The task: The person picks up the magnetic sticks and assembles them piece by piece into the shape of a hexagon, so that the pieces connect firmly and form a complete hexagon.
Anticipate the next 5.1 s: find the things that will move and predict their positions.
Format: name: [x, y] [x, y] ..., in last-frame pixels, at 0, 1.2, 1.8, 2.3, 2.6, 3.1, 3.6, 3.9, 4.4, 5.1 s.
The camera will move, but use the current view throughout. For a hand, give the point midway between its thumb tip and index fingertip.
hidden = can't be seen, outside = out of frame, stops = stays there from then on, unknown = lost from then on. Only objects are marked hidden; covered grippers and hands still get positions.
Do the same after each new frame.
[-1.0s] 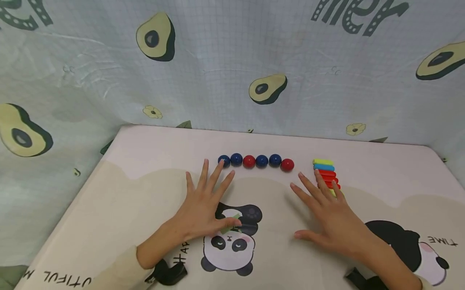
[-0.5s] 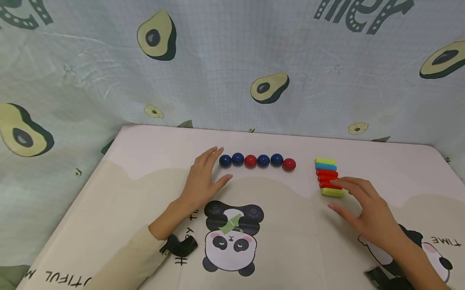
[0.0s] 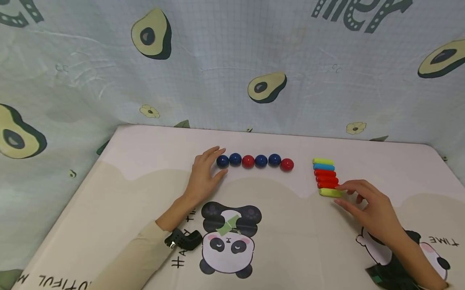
blue magnetic ball: [223, 162] [222, 166] [230, 168] [246, 188] [248, 192] [246, 192] [247, 192] [241, 196] [231, 201] [230, 199]
yellow magnetic stick: [331, 193] [331, 195] [324, 194] [294, 198] [281, 200] [270, 200] [266, 198] [261, 197] [249, 195] [247, 193]
left hand: [223, 160] [223, 166] [230, 170] [245, 189] [249, 191] [245, 191] stops
right hand: [335, 197] [332, 200] [325, 200] [296, 202] [282, 204] [271, 203] [267, 203] [263, 200] [251, 194] [281, 165]

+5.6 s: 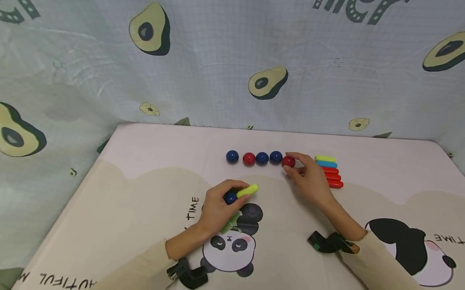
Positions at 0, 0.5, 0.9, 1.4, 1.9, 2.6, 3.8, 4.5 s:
blue magnetic ball: [230, 197] [231, 198] [230, 197] [228, 196] [228, 195] [228, 196] [236, 227] [237, 227]
yellow magnetic stick: [248, 191] [248, 191] [246, 191] [245, 189] [245, 189] [245, 188] [242, 210] [242, 210]
red magnetic ball: [288, 162] [289, 165] [288, 160] [270, 170] [265, 176] [261, 179] [249, 187] [245, 186]
right hand: [283, 162] [285, 163] [284, 158] [266, 170] [261, 176] [256, 181] [256, 185] [329, 184]

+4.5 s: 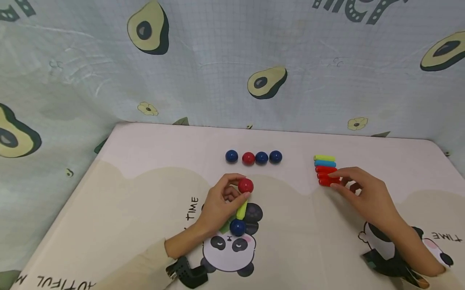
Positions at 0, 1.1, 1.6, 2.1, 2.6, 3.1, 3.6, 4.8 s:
blue magnetic ball: [238, 227] [237, 227] [237, 227] [237, 227] [237, 227] [237, 227] [238, 229] [226, 242]
yellow magnetic stick: [242, 209] [242, 209] [241, 209] [241, 209] [241, 209] [241, 209] [242, 210] [229, 222]
red magnetic ball: [246, 186] [246, 185] [246, 186] [245, 186] [245, 186] [245, 186] [244, 187] [230, 196]
red magnetic stick: [330, 182] [330, 185] [325, 179] [296, 177] [276, 182] [267, 184] [263, 184] [246, 185]
right hand: [329, 183] [334, 190] [328, 185] [299, 180] [279, 183] [269, 185] [266, 183] [248, 182]

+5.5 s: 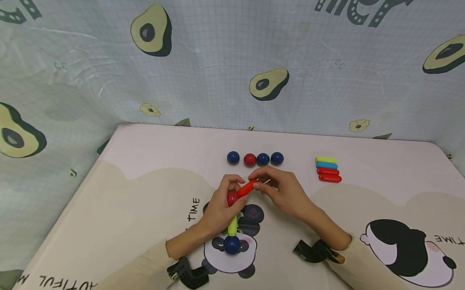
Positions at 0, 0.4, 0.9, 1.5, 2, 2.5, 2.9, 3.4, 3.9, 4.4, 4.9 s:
blue magnetic ball: [232, 245] [231, 245] [231, 243] [230, 242] [230, 243] [229, 242] [229, 242] [228, 242] [229, 242] [241, 255] [251, 263]
yellow magnetic stick: [232, 225] [231, 224] [231, 222] [230, 221] [230, 221] [229, 220] [229, 221] [229, 220] [229, 220] [238, 231] [243, 240]
red magnetic ball: [232, 197] [230, 196] [229, 195] [228, 195] [228, 195] [228, 196] [227, 195] [228, 195] [228, 195] [236, 211] [236, 218]
red magnetic stick: [247, 188] [245, 186] [245, 184] [244, 184] [244, 184] [244, 184] [243, 183] [243, 183] [243, 183] [246, 191] [243, 202]
blue magnetic ball: [277, 159] [277, 159] [277, 158] [277, 158] [278, 159] [272, 156] [261, 167] [259, 169] [256, 171] [255, 176] [250, 182]
right hand: [249, 183] [247, 182] [271, 157] [273, 159] [275, 158] [270, 157] [259, 168] [256, 171] [254, 173] [254, 176] [249, 181]

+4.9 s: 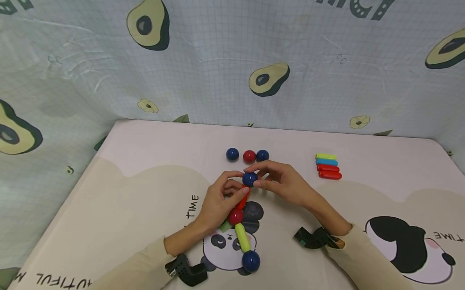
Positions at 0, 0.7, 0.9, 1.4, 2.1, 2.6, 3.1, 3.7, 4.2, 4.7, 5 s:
red magnetic stick: [330, 175] [330, 175] [330, 175] [330, 175] [331, 173] [331, 174] [333, 181] [310, 182] [280, 178] [267, 178] [266, 177]
right hand: [249, 178] [258, 174] [281, 170] [324, 179] [334, 179] [332, 180] [329, 183] [308, 184] [277, 179] [264, 180] [261, 179]

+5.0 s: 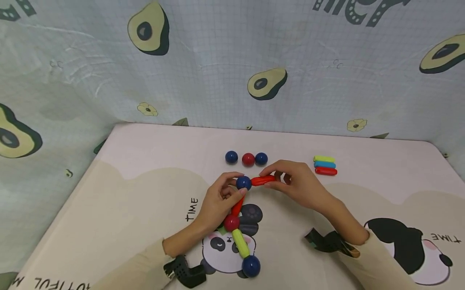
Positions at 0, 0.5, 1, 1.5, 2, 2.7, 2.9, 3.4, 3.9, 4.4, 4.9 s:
blue magnetic ball: [251, 266] [263, 267] [266, 265] [267, 265] [267, 264] [267, 263] [267, 264] [267, 264] [267, 263] [267, 264] [269, 270]
yellow magnetic stick: [240, 242] [247, 248] [248, 249] [248, 250] [248, 249] [248, 249] [248, 249] [248, 248] [248, 248] [248, 249] [249, 256]
red magnetic ball: [231, 222] [232, 231] [230, 234] [230, 235] [230, 235] [230, 234] [230, 235] [230, 235] [230, 234] [231, 234] [231, 242]
red magnetic stick: [238, 205] [233, 211] [230, 216] [230, 216] [229, 215] [229, 214] [229, 215] [229, 215] [229, 214] [229, 215] [228, 221]
blue magnetic ball: [243, 184] [233, 187] [226, 191] [226, 191] [224, 191] [224, 190] [224, 190] [224, 190] [224, 190] [224, 190] [223, 195]
red magnetic stick: [264, 180] [251, 178] [244, 180] [243, 181] [242, 180] [242, 180] [242, 180] [242, 179] [242, 180] [242, 180] [239, 186]
blue magnetic ball: [261, 159] [261, 159] [261, 159] [261, 159] [261, 160] [261, 164] [261, 165] [270, 155] [262, 166] [258, 169] [253, 174]
right hand: [260, 181] [249, 179] [242, 180] [255, 162] [257, 162] [258, 164] [258, 165] [266, 157] [258, 167] [254, 171] [250, 175]

